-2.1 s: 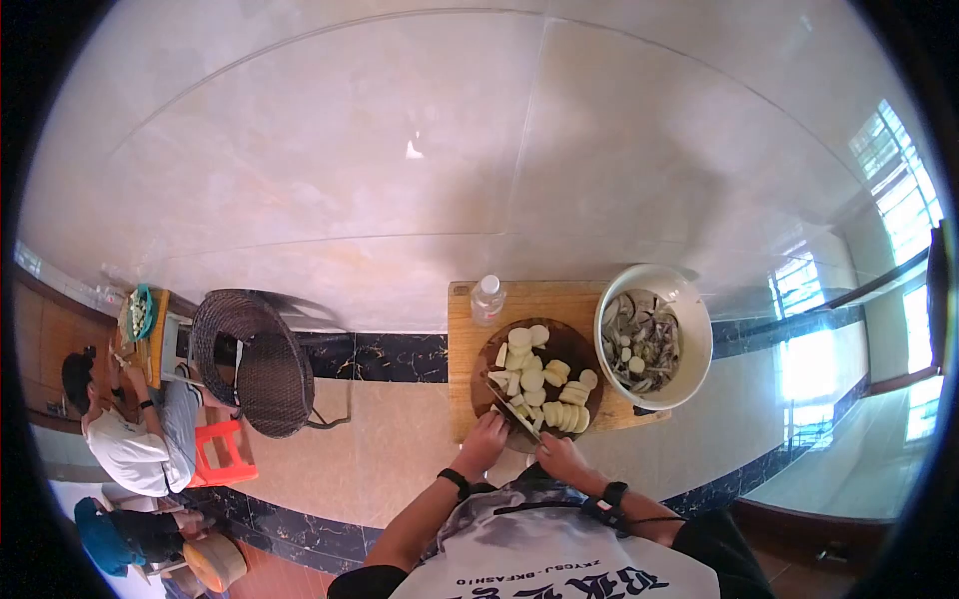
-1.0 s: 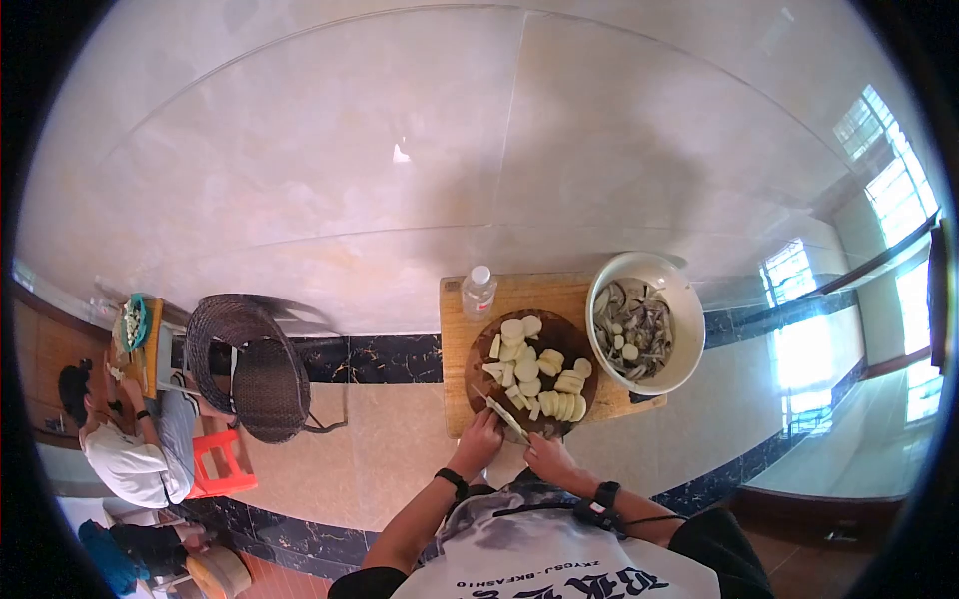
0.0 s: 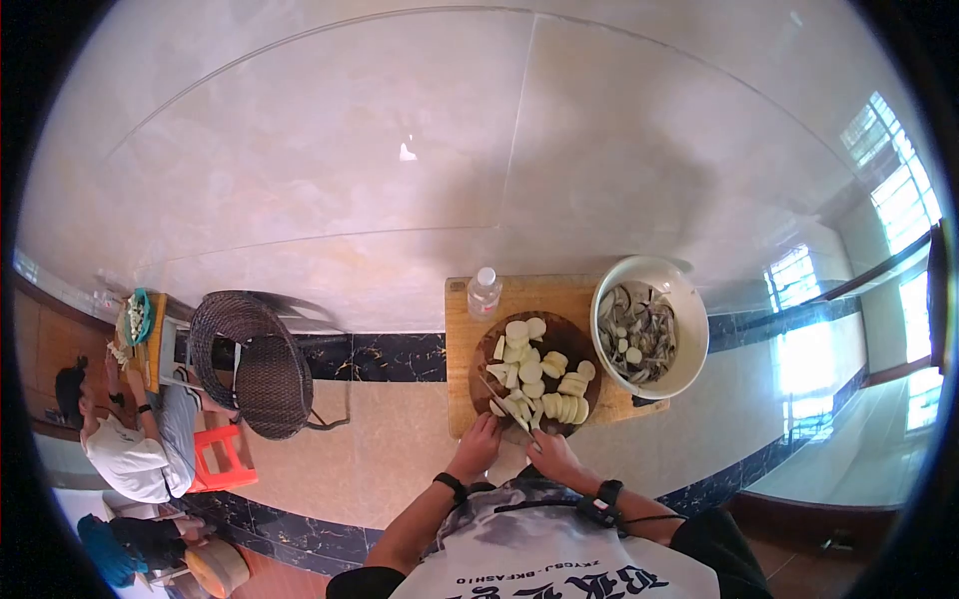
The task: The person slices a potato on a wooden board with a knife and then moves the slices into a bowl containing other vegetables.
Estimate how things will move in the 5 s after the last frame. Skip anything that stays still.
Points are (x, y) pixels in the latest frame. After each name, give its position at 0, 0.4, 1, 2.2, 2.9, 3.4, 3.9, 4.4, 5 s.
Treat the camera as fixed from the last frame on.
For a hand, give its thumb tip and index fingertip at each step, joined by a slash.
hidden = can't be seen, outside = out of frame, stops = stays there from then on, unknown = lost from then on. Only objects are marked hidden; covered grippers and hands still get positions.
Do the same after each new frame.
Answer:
kitchen knife: (505, 406) (501, 413) (501, 413) (530, 407) (545, 406) (504, 388) (473, 381) (587, 376) (599, 396)
bunch of cut potato strips: (515, 406) (515, 406) (515, 406) (513, 406) (522, 406) (526, 408) (530, 410) (534, 412) (513, 393)
left hand: (498, 439)/(500, 424) (497, 440)/(497, 425) (496, 438)/(496, 423) (495, 406)/(487, 397) (490, 398)/(488, 391) (537, 421)/(538, 416) (508, 396)/(507, 388) (530, 403)/(532, 392) (536, 428)/(537, 409)
right hand: (530, 445)/(536, 444) (527, 452)/(532, 446) (524, 452)/(529, 448) (543, 442)/(549, 439) (559, 447)/(566, 447) (541, 435)/(545, 424) (524, 424)/(527, 415) (594, 423)/(600, 421) (602, 436)/(607, 438)

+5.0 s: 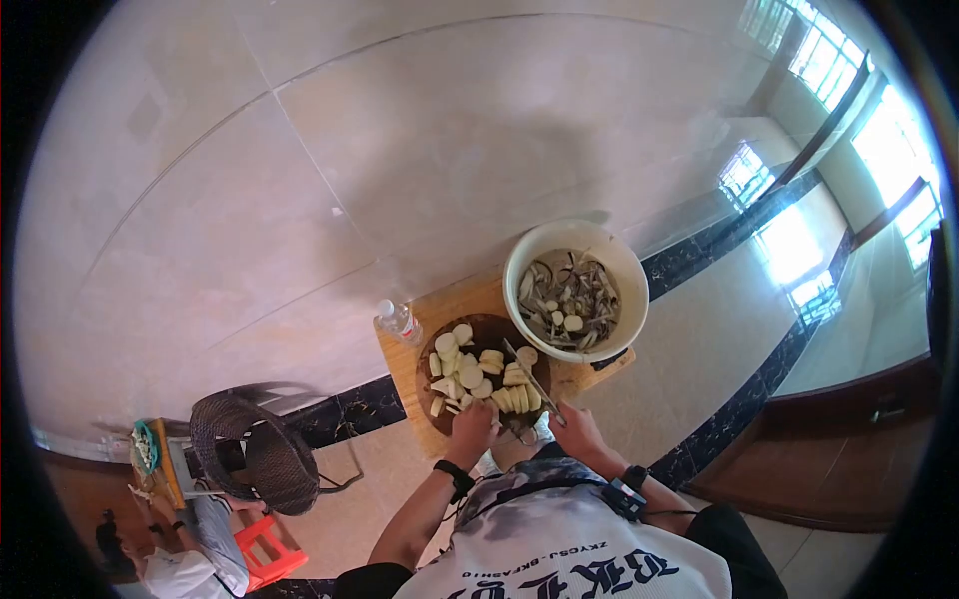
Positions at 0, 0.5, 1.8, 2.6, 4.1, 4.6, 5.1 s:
kitchen knife: (532, 379) (533, 384) (521, 387) (506, 396) (473, 413) (475, 423) (468, 435)
stack of round potato slices: (502, 400) (502, 400) (472, 390) (467, 423) (454, 428) stops
bunch of cut potato strips: (462, 401) hidden (483, 409) stops
left hand: (493, 427)/(487, 409) (507, 414)/(495, 388) (466, 379)/(473, 382) (456, 409)/(464, 421) (451, 428)/(442, 430) (446, 438)/(438, 427) (461, 444)/(458, 434)
right hand: (550, 416)/(558, 416) (553, 420)/(562, 421) (542, 422)/(551, 421) (531, 431)/(540, 428) (506, 441)/(513, 436) (502, 451)/(511, 446) (503, 459)/(508, 454)

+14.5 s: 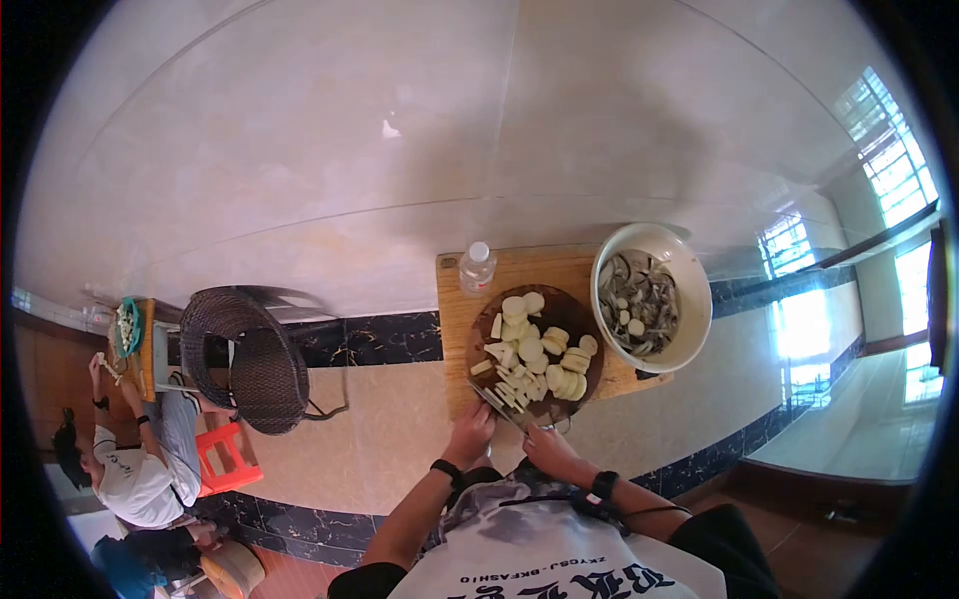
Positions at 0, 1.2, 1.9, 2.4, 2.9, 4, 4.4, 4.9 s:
kitchen knife: (498, 406) (506, 414) (503, 410) (533, 391) (571, 388) (571, 390) (581, 391) (581, 388)
stack of round potato slices: (565, 383) (565, 383) (565, 383) (565, 383) (565, 383) (548, 384) (542, 387) (495, 395)
left hand: (493, 421)/(493, 412) (492, 424)/(493, 413) (493, 424)/(494, 412) (498, 418)/(501, 407) (555, 392)/(551, 373) (542, 387)/(536, 371) (541, 391)/(533, 377) (490, 394)/(486, 392)
right hand: (528, 442)/(533, 437) (534, 450)/(542, 447) (528, 443)/(534, 438) (550, 434)/(557, 432) (582, 429)/(585, 429) (582, 429)/(586, 430) (592, 431)/(595, 429) (592, 432)/(595, 430)

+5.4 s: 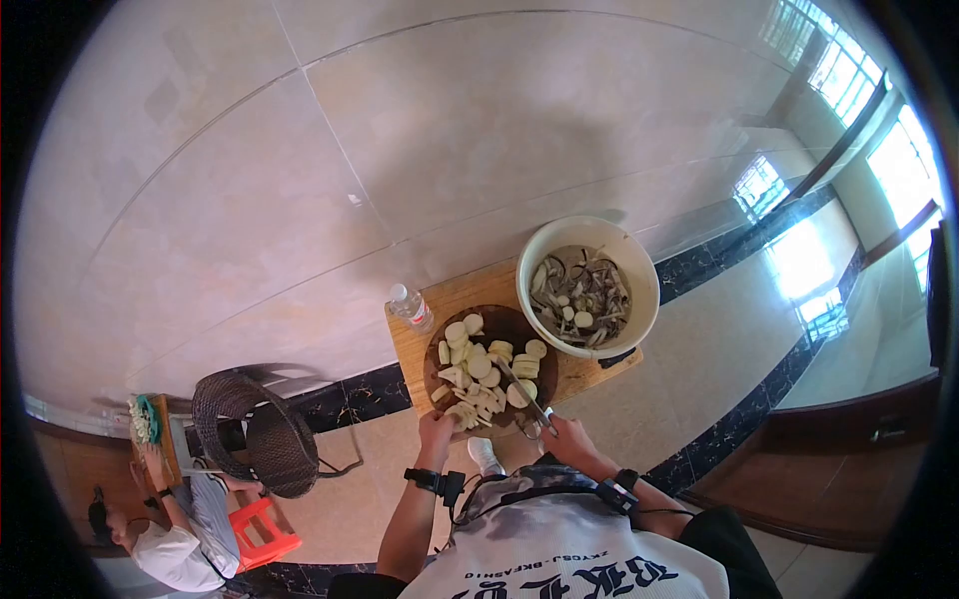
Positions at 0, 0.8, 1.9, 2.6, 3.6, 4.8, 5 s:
kitchen knife: (523, 391) (523, 389) (473, 416) (487, 393) (492, 409) (480, 421) (482, 420)
stack of round potato slices: (456, 416) (459, 411) (417, 419) (453, 411) (469, 417) stops
bunch of cut potato strips: (478, 403) (478, 403) (480, 400) (491, 381) stops
left hand: (456, 415)/(454, 416) (463, 411)/(461, 410) (417, 419)/(414, 421) (453, 411)/(450, 408) (468, 429)/(465, 408) (475, 433)/(477, 418) (476, 431)/(478, 415)
right hand: (541, 429)/(549, 429) (542, 427)/(549, 426) (502, 443)/(510, 438) (515, 422)/(522, 420) (518, 443)/(527, 439) (507, 457)/(515, 450) (511, 454)/(518, 448)

